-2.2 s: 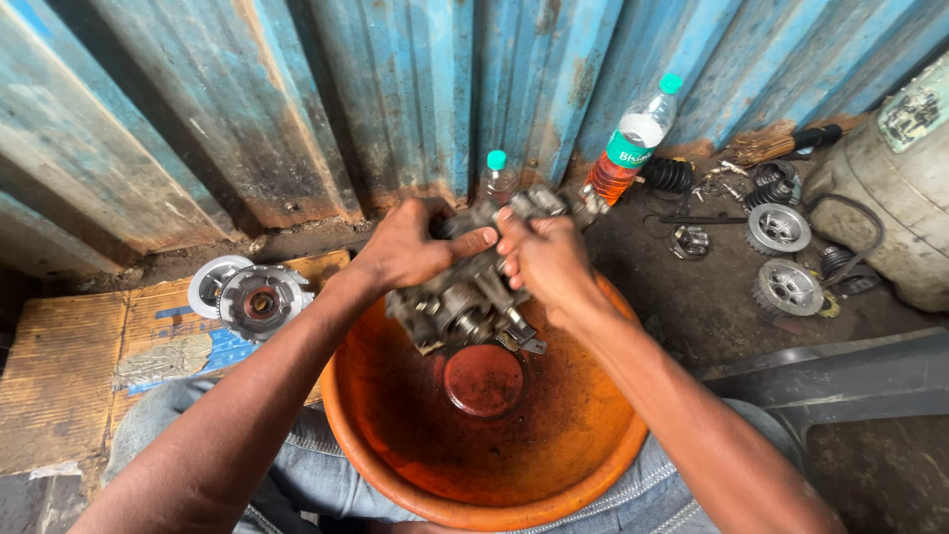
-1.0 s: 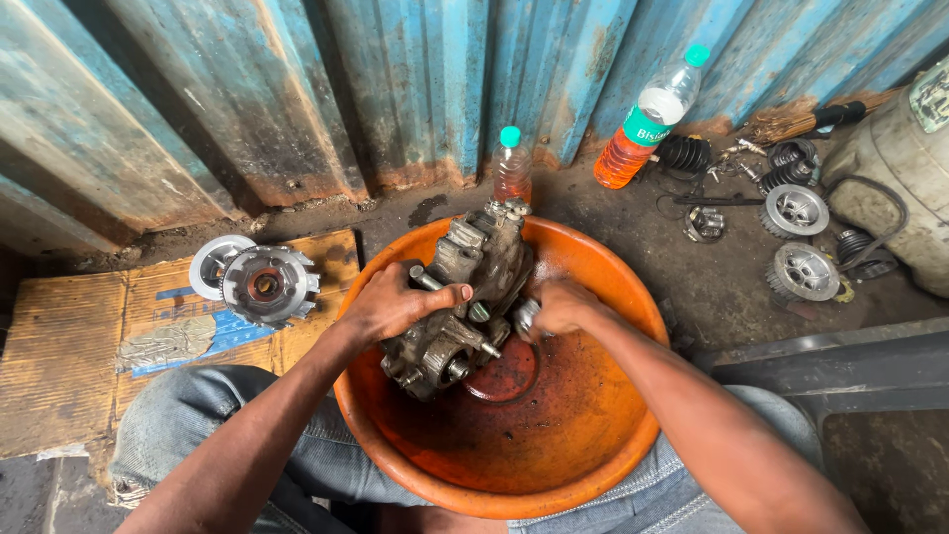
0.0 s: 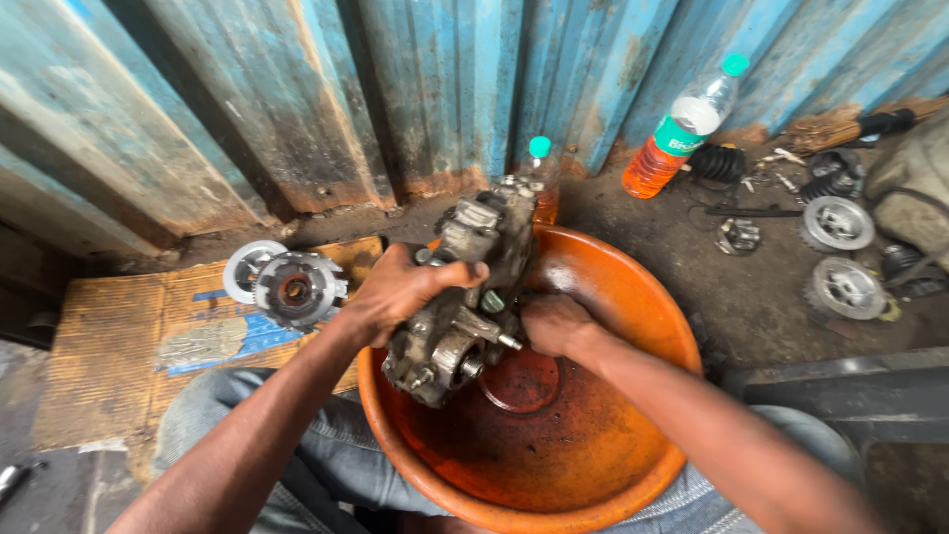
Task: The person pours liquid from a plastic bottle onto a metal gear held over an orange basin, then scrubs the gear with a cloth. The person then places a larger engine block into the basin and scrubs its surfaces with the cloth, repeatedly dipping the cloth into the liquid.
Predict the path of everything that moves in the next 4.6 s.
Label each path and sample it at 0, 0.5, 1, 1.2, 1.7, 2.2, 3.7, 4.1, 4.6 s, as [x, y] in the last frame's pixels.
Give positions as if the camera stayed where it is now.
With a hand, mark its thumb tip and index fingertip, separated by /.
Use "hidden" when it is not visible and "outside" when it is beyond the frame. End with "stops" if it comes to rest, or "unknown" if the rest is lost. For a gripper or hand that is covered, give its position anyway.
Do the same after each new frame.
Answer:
grey metal engine block: [464, 294] [491, 345] [477, 350] [478, 349] [479, 348] [480, 350] [484, 344] [490, 345] [483, 361]
small grey scrubbing cloth: [543, 310] [541, 296] [501, 302] [494, 309] [515, 326] [518, 272] [537, 288] [558, 280] [543, 322]
left hand: [472, 276]/[445, 278] [463, 277]/[479, 302] [469, 310]/[429, 327] [464, 315]/[438, 312] [452, 320]/[431, 316] [459, 323]/[435, 316] [458, 316]/[442, 296] [494, 334]/[443, 281] [476, 341]/[437, 323]
right hand: [534, 330]/[531, 323] [537, 315]/[538, 281] [509, 309]/[521, 310] [506, 324]/[516, 320] [536, 339]/[527, 322] [515, 277]/[523, 269] [536, 298]/[537, 294] [551, 284]/[558, 274] [536, 328]/[547, 310]

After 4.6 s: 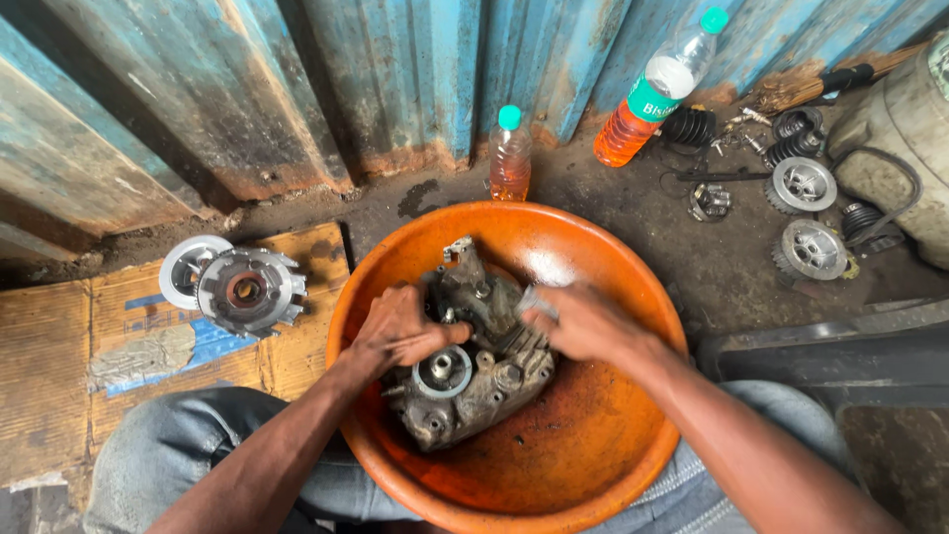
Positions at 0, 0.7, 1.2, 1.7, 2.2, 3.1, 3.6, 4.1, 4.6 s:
grey metal engine block: [474, 353] [473, 357] [466, 357] [469, 372] [471, 373] [474, 377] [481, 376] [490, 375] [495, 372]
small grey scrubbing cloth: [534, 304] [535, 302] [548, 289] [560, 275] [540, 334] [561, 316] [553, 304] [544, 289] [522, 259]
left hand: [466, 333]/[421, 315] [465, 338]/[422, 310] [449, 337]/[419, 301] [459, 344]/[433, 320] [460, 341]/[431, 320] [467, 343]/[425, 341] [468, 350]/[425, 339] [469, 349]/[459, 316] [475, 347]/[463, 318]
right hand: [527, 313]/[536, 290] [523, 316]/[539, 297] [496, 254]/[495, 256] [557, 299]/[563, 277] [532, 350]/[537, 337] [547, 331]/[560, 319] [511, 279]/[492, 267] [531, 314]/[518, 293] [518, 279]/[503, 269]

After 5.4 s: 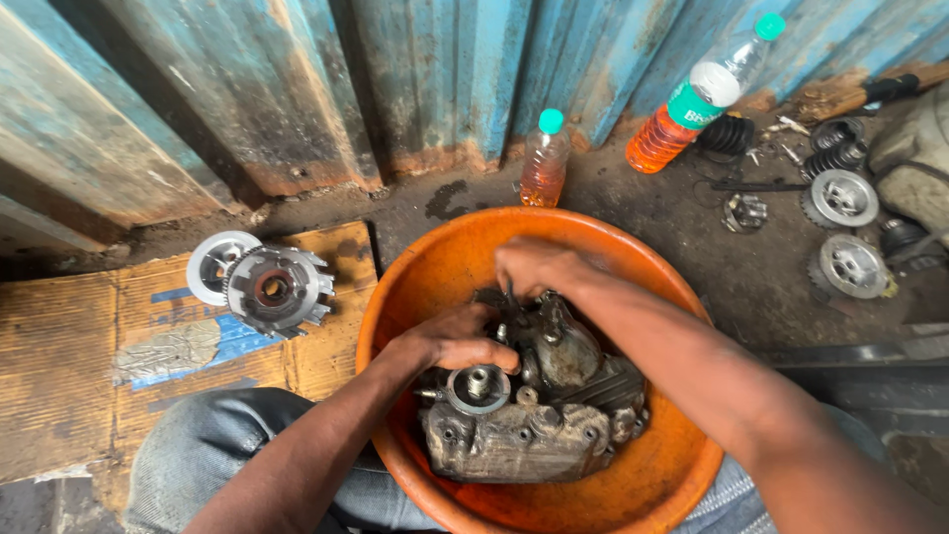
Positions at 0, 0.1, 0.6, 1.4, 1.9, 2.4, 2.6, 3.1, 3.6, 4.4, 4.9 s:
small grey scrubbing cloth: [510, 294] [517, 272] [541, 296] [565, 330] [573, 331] [579, 297] [583, 286] [491, 289] [556, 336] [563, 378] hidden
left hand: [511, 370]/[506, 333] [512, 368]/[509, 332] [514, 366]/[510, 330] [511, 370]/[503, 338] [512, 374]/[503, 334] [502, 340]/[492, 327] [480, 302]/[479, 288] [461, 310]/[451, 301] [494, 268]/[480, 265] [513, 294]/[505, 279] [516, 291]/[508, 280]
right hand: [523, 292]/[505, 291] [528, 291]/[515, 278] [532, 309]/[535, 300] [565, 343]/[545, 342] [559, 343]/[553, 337] [561, 315]/[560, 309] [568, 298]/[567, 288] [510, 290]/[489, 281] [549, 361]/[540, 343] [564, 383]/[558, 376] [568, 364]/[551, 353]

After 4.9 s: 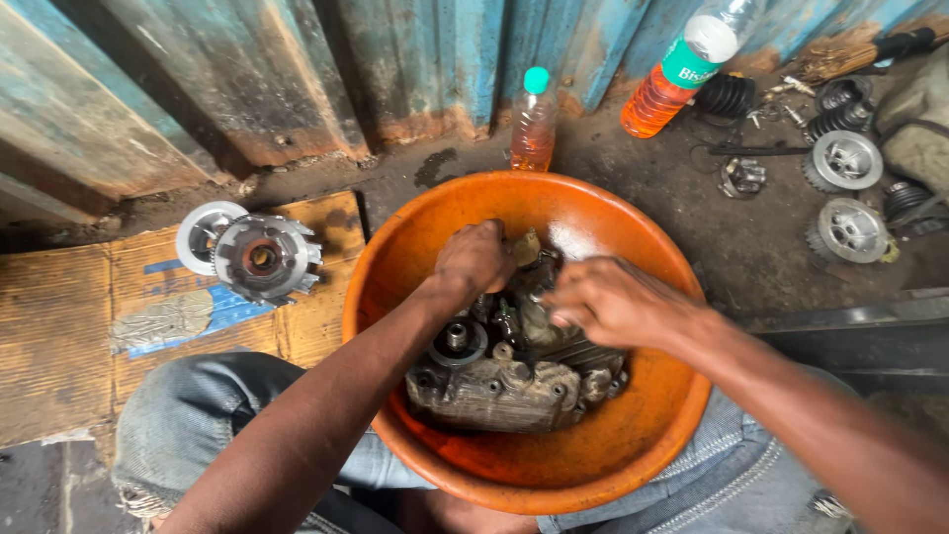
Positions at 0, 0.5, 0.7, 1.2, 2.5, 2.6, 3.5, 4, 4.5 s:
left hand: [508, 253]/[501, 243] [511, 249]/[506, 241] [508, 252]/[506, 242] [515, 240]/[488, 233] [498, 252]/[471, 222] [497, 256]/[473, 226] [492, 241]/[467, 218] [495, 248]/[460, 222] [496, 250]/[460, 220]
right hand: [559, 325]/[543, 314] [581, 340]/[547, 328] [604, 333]/[562, 328] [617, 288]/[597, 282] [538, 273]/[547, 248] [551, 284]/[565, 253] [534, 278]/[531, 272] [543, 280]/[529, 271] [537, 265]/[516, 233]

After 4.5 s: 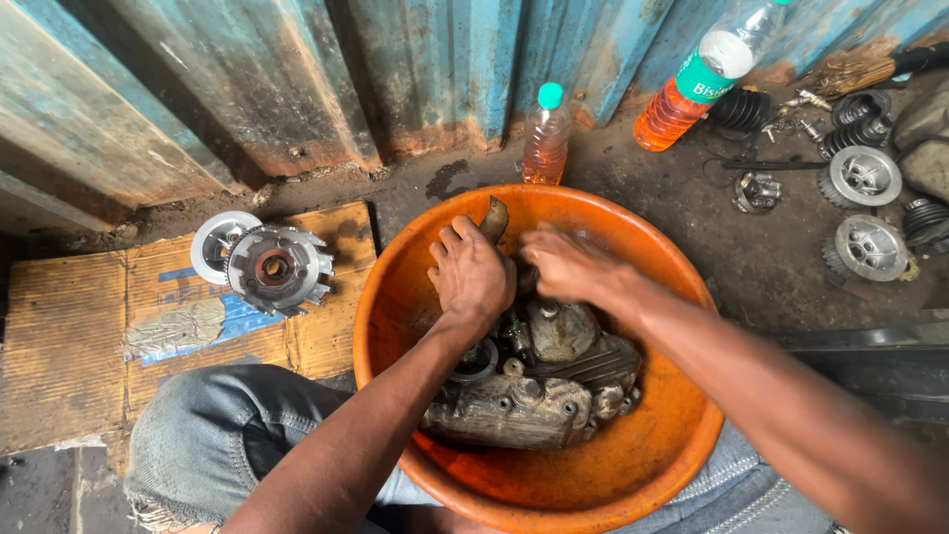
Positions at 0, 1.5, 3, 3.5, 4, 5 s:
small grey scrubbing cloth: hidden [517, 304] [511, 253] [548, 250] [581, 272] [571, 302]
left hand: [503, 265]/[468, 234] [496, 261]/[482, 247] [471, 254]/[468, 252] [526, 263]/[546, 261] [528, 260]/[535, 262] [525, 259]/[496, 231]
right hand: [543, 279]/[523, 247] [559, 309]/[537, 306] [530, 258]/[515, 239] [543, 256]/[553, 244] [575, 286]/[592, 279] [566, 318]/[578, 294]

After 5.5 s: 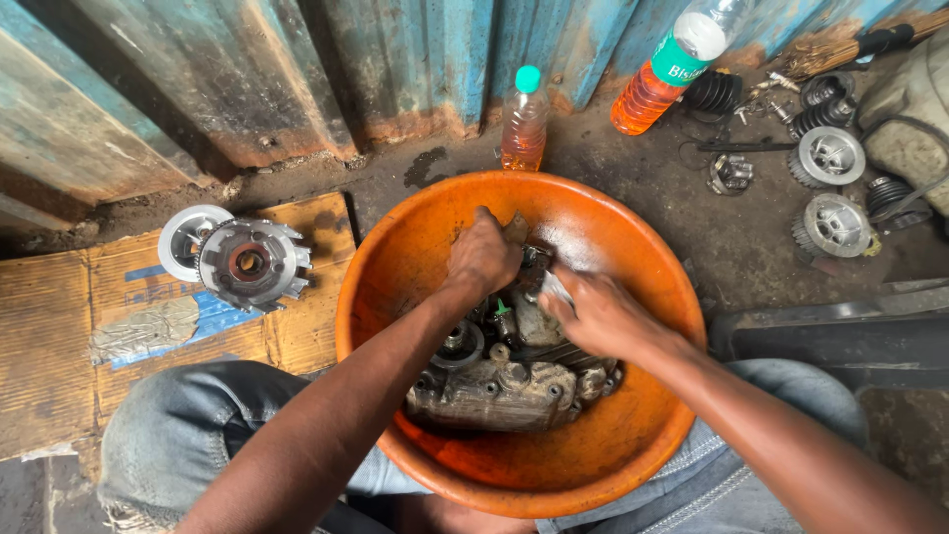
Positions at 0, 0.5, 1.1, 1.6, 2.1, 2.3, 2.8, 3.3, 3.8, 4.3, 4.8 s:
small grey scrubbing cloth: [553, 288] [527, 293] hidden hidden hidden [567, 272] hidden hidden hidden hidden hidden
right hand: [547, 299]/[556, 278] [533, 307]/[534, 286] [542, 309]/[522, 289] [518, 290]/[532, 284] [555, 336]/[554, 308] [559, 281]/[564, 249] [588, 334]/[563, 330] [611, 342]/[568, 331] [612, 316]/[570, 312] [612, 318]/[569, 310] [605, 336]/[574, 335]

